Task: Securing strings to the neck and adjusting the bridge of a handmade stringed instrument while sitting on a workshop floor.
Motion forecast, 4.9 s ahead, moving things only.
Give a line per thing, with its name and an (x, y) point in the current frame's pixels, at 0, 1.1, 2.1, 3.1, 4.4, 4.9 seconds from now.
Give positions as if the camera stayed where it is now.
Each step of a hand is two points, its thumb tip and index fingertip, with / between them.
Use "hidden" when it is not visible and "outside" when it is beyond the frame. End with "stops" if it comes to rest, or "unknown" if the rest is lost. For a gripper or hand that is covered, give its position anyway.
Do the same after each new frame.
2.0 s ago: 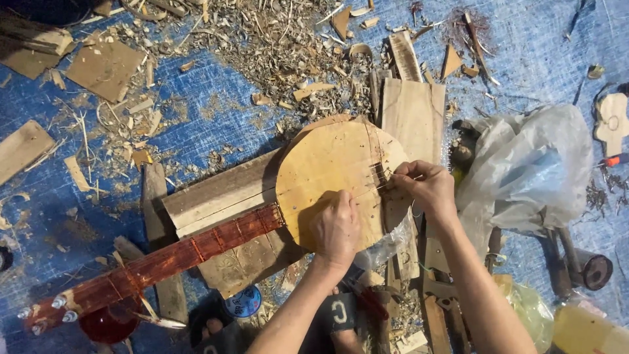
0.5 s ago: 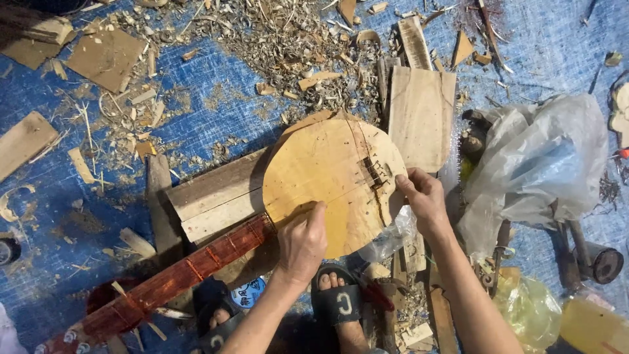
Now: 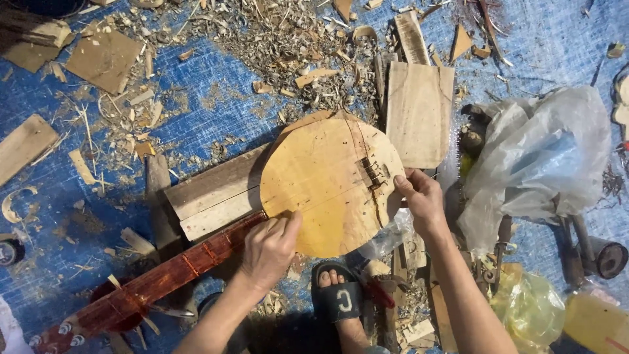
handmade wooden lute with round body and red neck: (272, 219) (274, 200) (289, 198) (303, 200) stops
thin clear instrument string: (339, 196) (316, 199) (303, 205) (311, 213) (295, 209) (286, 213)
left hand: (292, 220)/(300, 213) (254, 237)/(258, 233) (205, 240)/(205, 240) (223, 246)/(220, 246) (235, 238)/(226, 241) (235, 238)/(227, 242)
right hand: (394, 175)/(394, 176) (394, 169)/(392, 172) (409, 176)/(407, 177) (424, 185)/(430, 182) (301, 205)/(299, 205) (282, 210)/(280, 208)

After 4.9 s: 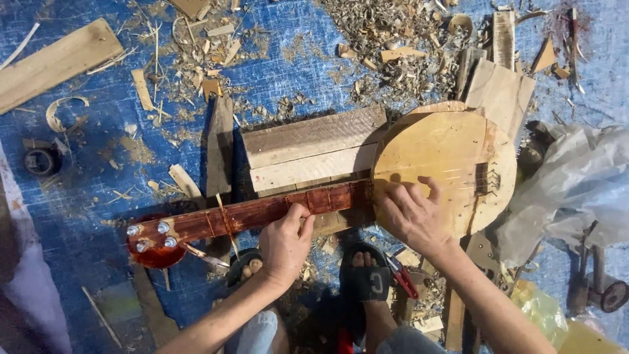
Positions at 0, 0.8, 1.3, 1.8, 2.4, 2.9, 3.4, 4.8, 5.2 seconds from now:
handmade wooden lute with round body and red neck: (376, 191) (376, 191) (376, 191) (376, 191) (376, 191) (376, 191) (376, 191) (376, 191) (388, 173)
thin clear instrument string: (383, 203) (383, 202) (368, 204) (377, 198) (377, 198) (377, 198) (364, 208) (384, 205) (377, 201)
left hand: (316, 217)/(309, 220) (318, 219)/(309, 220) (318, 222)/(308, 225) (357, 193)/(356, 193) (360, 192)/(355, 187) (356, 198)/(346, 194) (344, 214)/(339, 216) (313, 234)/(314, 235) (301, 228)/(298, 232)
right hand: (382, 199)/(382, 197) (381, 211)/(372, 207) (353, 212)/(346, 210) (352, 213)/(351, 218) (353, 210)/(353, 216) (350, 209)/(346, 214) (341, 225)/(341, 228) (475, 229)/(456, 236) (480, 209)/(461, 193)

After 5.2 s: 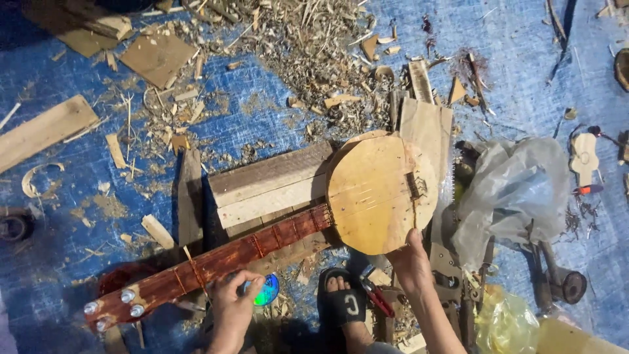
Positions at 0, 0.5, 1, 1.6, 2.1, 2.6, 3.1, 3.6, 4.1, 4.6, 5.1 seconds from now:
handmade wooden lute with round body and red neck: (333, 214) (345, 182) (342, 182) stops
thin clear instrument string: (329, 241) (341, 213) (341, 211) (336, 221) (309, 212) (302, 214) (306, 208) (305, 208) (308, 205) (306, 206) (302, 206)
left hand: (262, 280)/(260, 284) (275, 247)/(275, 249) (280, 250)/(283, 249) (278, 261)/(279, 264) (224, 261)/(223, 265) (207, 259)/(205, 267) (203, 257)/(205, 266) (201, 257)/(205, 264) (203, 256)/(208, 261) (202, 257)/(206, 257) (196, 257)/(194, 261)
right hand: (413, 232)/(400, 220) (418, 206)/(401, 202) (423, 205)/(400, 205) (403, 220)/(391, 227) (373, 233)/(362, 231) (363, 219)/(363, 205) (346, 213)/(348, 193) (347, 212)/(347, 191) (347, 212)/(349, 189) (345, 211)/(349, 189) (344, 209)/(344, 190)

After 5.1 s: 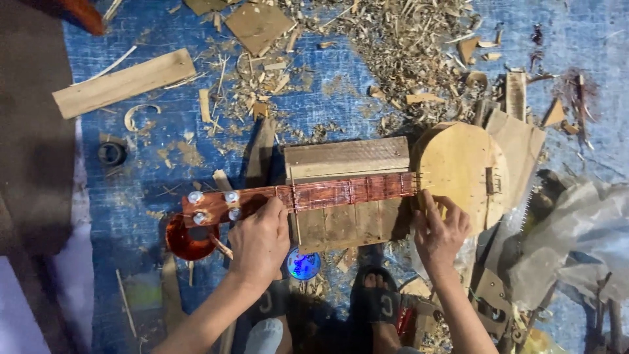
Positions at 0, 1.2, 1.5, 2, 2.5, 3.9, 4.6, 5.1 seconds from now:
thin clear instrument string: (383, 195) (366, 217) (378, 212) (377, 211) (385, 216) (360, 203) (376, 199) (385, 211)
round spool with shiny blue label: (304, 264) (304, 264) (298, 263) (323, 275) (318, 276) (336, 288) stops
left hand: (283, 213)/(280, 216) (274, 243)/(277, 245) (272, 240)/(273, 242) (272, 236)/(273, 238) (277, 242)/(278, 244) (266, 209)/(265, 210) (275, 229)/(277, 226) (281, 257)/(282, 253)
right hand: (418, 211)/(423, 192) (324, 285)/(316, 281) (309, 271)/(277, 251) (325, 299)/(302, 285) (312, 300)/(304, 283) (451, 249)/(432, 247) (487, 220)/(473, 216) (479, 217)/(470, 220)

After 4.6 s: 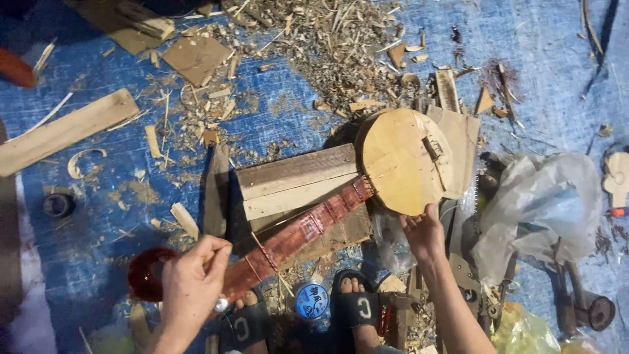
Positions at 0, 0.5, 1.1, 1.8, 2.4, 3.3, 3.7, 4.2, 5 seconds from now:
thin clear instrument string: (319, 205) (326, 215) (303, 224) stops
left hand: (224, 253)/(226, 250) (233, 280)/(233, 276) (188, 305)/(186, 299) (184, 307)/(180, 301) (185, 308)/(183, 297) (184, 305)/(181, 295) (189, 311)/(186, 302) (195, 307)/(192, 298) (186, 305)/(184, 297)
right hand: (431, 204)/(420, 203) (425, 203)/(418, 207) (424, 203)/(418, 208) (424, 204)/(413, 209) (425, 205)/(412, 207) (424, 204)/(410, 206) (427, 204)/(413, 207) (422, 218)/(402, 220) (244, 283)/(241, 271)

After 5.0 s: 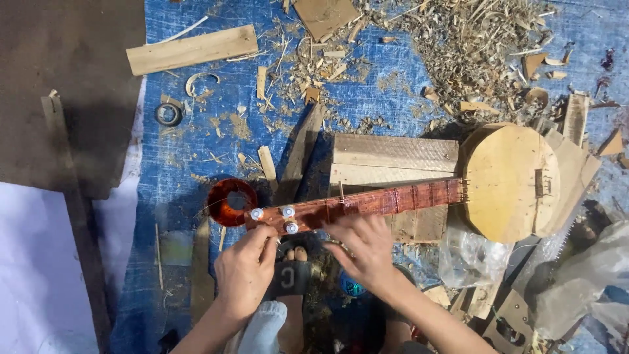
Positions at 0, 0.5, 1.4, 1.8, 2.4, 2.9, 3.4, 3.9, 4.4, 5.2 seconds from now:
thin clear instrument string: (403, 209) (401, 207) (397, 209) (400, 208) (400, 205) (400, 207) (401, 204) (403, 209) (401, 206) (400, 188)
left hand: (270, 241)/(270, 234) (269, 239)/(269, 234) (252, 237)/(250, 229) (256, 229)/(252, 231) (253, 223)/(254, 229) (259, 218)/(259, 222) (263, 247)/(269, 241) (256, 246)/(252, 253) (251, 224)/(241, 234) (242, 182)/(234, 185)
right hand: (325, 241)/(326, 230) (286, 230)/(283, 224) (290, 233)/(288, 226) (285, 228)/(285, 228) (292, 228)/(287, 227) (288, 240)/(286, 229) (288, 231)/(286, 221) (291, 229)/(286, 223) (286, 225)/(285, 224) (449, 266)/(451, 254)

